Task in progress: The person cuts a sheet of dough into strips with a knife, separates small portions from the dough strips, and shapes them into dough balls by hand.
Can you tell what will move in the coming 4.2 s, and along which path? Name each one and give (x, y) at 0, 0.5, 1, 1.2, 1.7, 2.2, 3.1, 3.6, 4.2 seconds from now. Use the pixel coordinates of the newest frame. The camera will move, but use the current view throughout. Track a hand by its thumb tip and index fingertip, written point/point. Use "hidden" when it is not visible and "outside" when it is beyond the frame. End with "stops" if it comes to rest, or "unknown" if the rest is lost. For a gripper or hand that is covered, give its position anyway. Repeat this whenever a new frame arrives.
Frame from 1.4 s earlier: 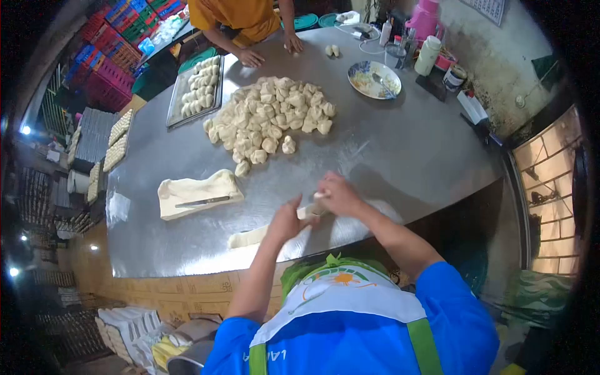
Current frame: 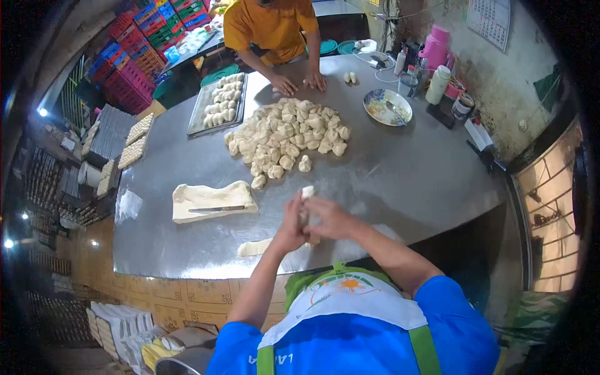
long dough strip: (274, 245) (265, 246) (262, 246) (268, 244) (263, 246) (261, 246) (267, 230) (284, 239) (293, 223)
small dough piece: hidden (297, 214) (288, 210) (285, 209) hidden hidden hidden hidden hidden
small dough piece: hidden hidden (295, 215) (305, 208) hidden hidden hidden hidden hidden
left hand: (309, 227)/(299, 193) (306, 224)/(307, 214) (304, 221)/(301, 196) (307, 216)/(308, 210) (301, 220)/(296, 199) (299, 230)/(295, 211) (280, 232)/(272, 212) (302, 234)/(305, 224) (298, 229)/(300, 221)
right hand: (308, 223)/(307, 205) (296, 220)/(297, 205) (294, 222)/(291, 204) (299, 212)/(301, 196) (296, 220)/(294, 211) (299, 215)/(300, 197) (279, 232)/(271, 220) (301, 209)/(303, 197) (288, 218)/(291, 204)

